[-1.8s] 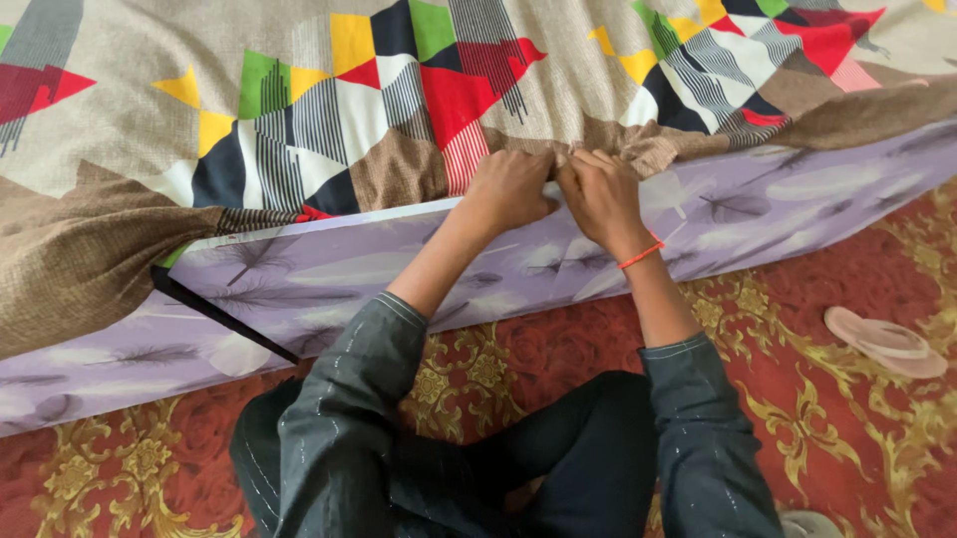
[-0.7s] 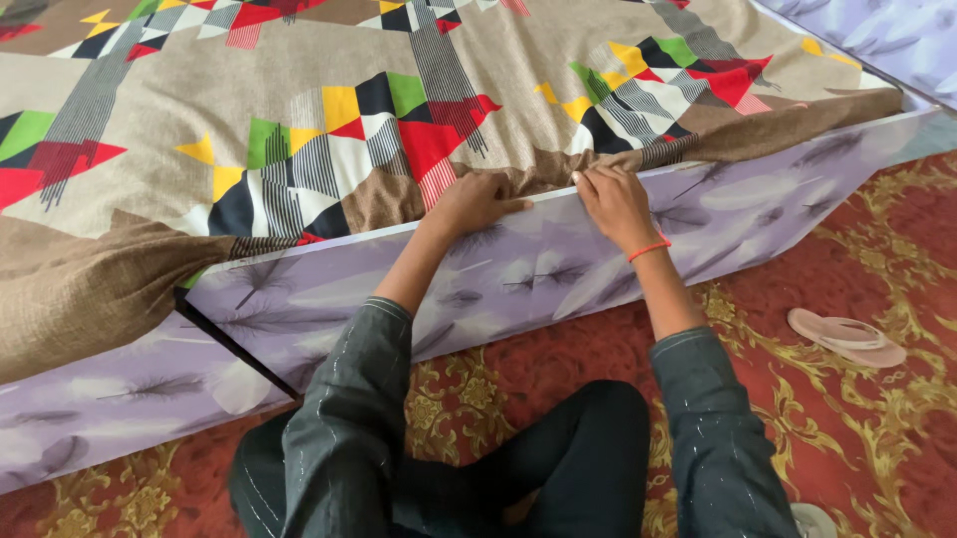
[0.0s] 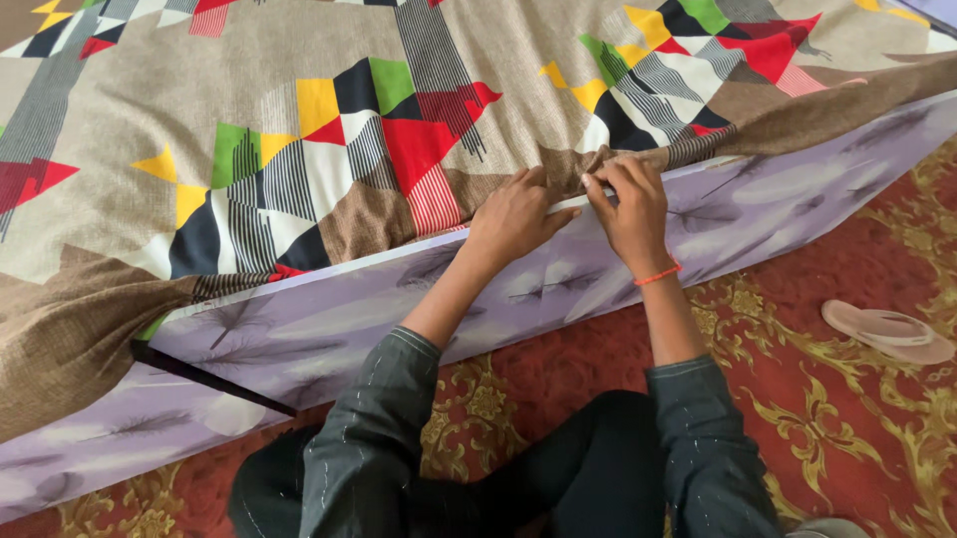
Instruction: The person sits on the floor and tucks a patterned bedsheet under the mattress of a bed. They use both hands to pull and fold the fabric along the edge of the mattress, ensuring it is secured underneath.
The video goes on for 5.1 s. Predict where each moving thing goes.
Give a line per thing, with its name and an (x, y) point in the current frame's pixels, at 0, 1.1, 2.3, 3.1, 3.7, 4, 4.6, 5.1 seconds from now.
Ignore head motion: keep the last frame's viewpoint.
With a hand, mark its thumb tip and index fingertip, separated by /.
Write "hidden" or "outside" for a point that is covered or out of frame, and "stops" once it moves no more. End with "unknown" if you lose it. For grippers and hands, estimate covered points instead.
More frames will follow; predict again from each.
patterned bedsheet: (434, 112) (436, 114) (336, 92) (374, 79) (501, 78) (517, 53) (489, 25) (538, 61)
left hand: (576, 215)/(551, 198) (570, 235)/(564, 204) (569, 221)/(555, 191) (558, 244)/(556, 193) (551, 254)/(522, 228) (550, 257)/(523, 250) (553, 253)/(526, 256) (522, 231)/(504, 242)
right hand: (586, 180)/(597, 186) (588, 188)/(595, 199) (543, 227)/(588, 196) (554, 235)/(595, 207) (577, 242)/(622, 218) (588, 248)/(631, 217) (592, 258)/(608, 228) (674, 206)/(678, 192)

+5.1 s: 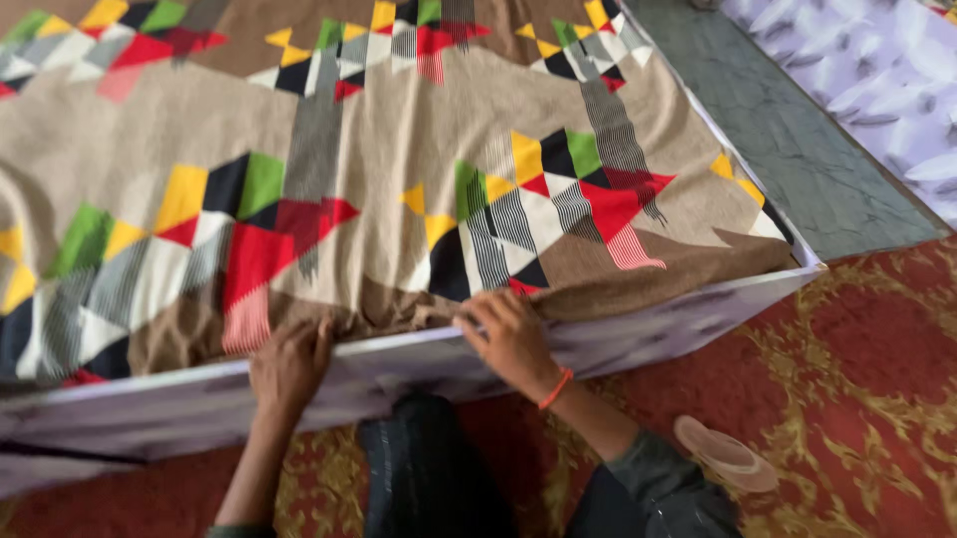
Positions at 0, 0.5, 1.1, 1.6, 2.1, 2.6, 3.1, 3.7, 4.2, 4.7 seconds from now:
patterned bedsheet: (359, 172) (369, 210) (353, 213) (348, 208) (344, 214) (351, 215) (366, 220) (364, 213) (372, 220) (384, 227)
left hand: (328, 323)/(319, 326) (316, 317)/(306, 334) (401, 313)/(387, 317) (383, 319)/(374, 326) (326, 323)/(313, 333) (331, 320)/(318, 325) (415, 320)/(407, 308) (413, 322)/(394, 323) (413, 320)/(396, 324) (416, 306)/(403, 307)
right hand: (460, 327)/(469, 313) (482, 302)/(499, 304) (488, 300)/(501, 297) (404, 332)/(438, 323) (368, 335)/(386, 329) (408, 330)/(418, 327) (462, 283)/(476, 269) (497, 270)/(512, 255) (567, 267)/(573, 264) (471, 323)/(485, 319)

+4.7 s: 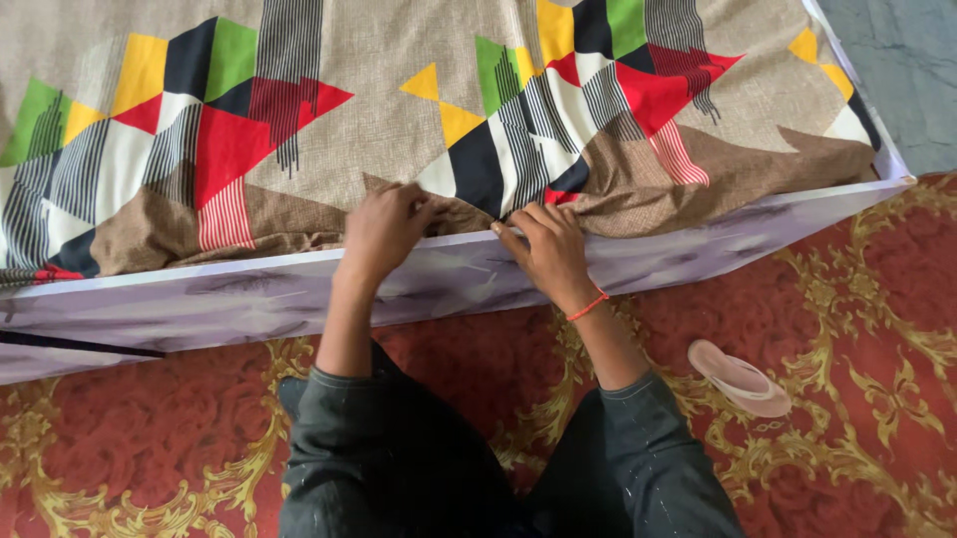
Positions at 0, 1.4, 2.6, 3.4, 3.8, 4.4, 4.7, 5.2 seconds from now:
patterned bedsheet: (404, 112) (391, 113) (403, 111) (408, 111) (401, 116) (389, 124) (381, 123) (382, 130)
left hand: (436, 207)/(423, 208) (501, 218)/(486, 230) (543, 218)/(525, 219) (548, 220)/(530, 221) (494, 206)/(479, 219) (460, 212)/(446, 223) (430, 215)/(413, 228) (438, 227)/(431, 226)
right hand: (495, 229)/(512, 227) (505, 221)/(514, 226) (607, 177)/(620, 188) (555, 209)/(563, 215) (554, 205)/(564, 213) (518, 219)/(532, 222) (514, 219)/(527, 225) (449, 232)/(459, 235)

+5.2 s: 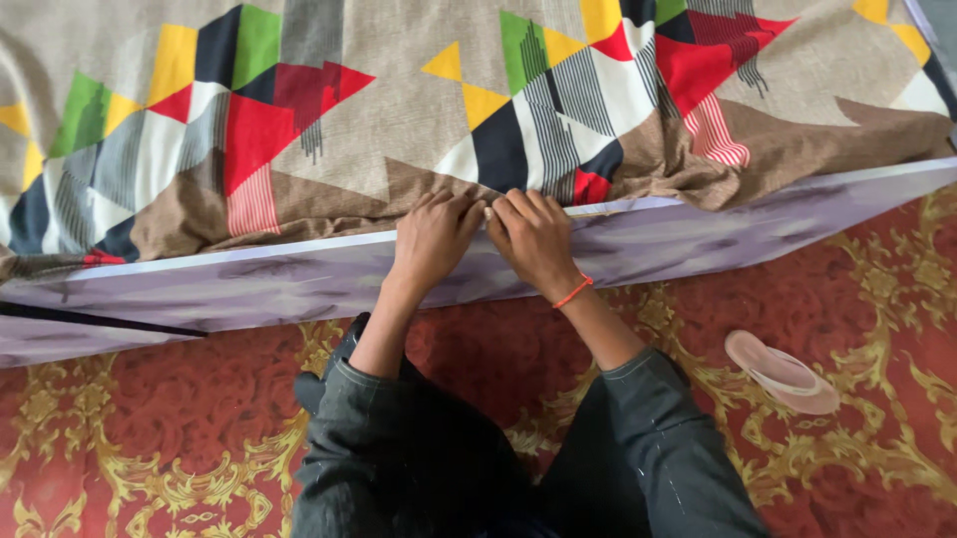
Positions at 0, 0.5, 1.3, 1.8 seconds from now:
left hand: (476, 206)/(467, 206) (436, 205)/(427, 215) (410, 209)/(398, 217) (403, 206)/(392, 218)
right hand: (487, 211)/(498, 214) (479, 215)/(487, 213) (441, 211)/(453, 215) (435, 214)/(452, 220)

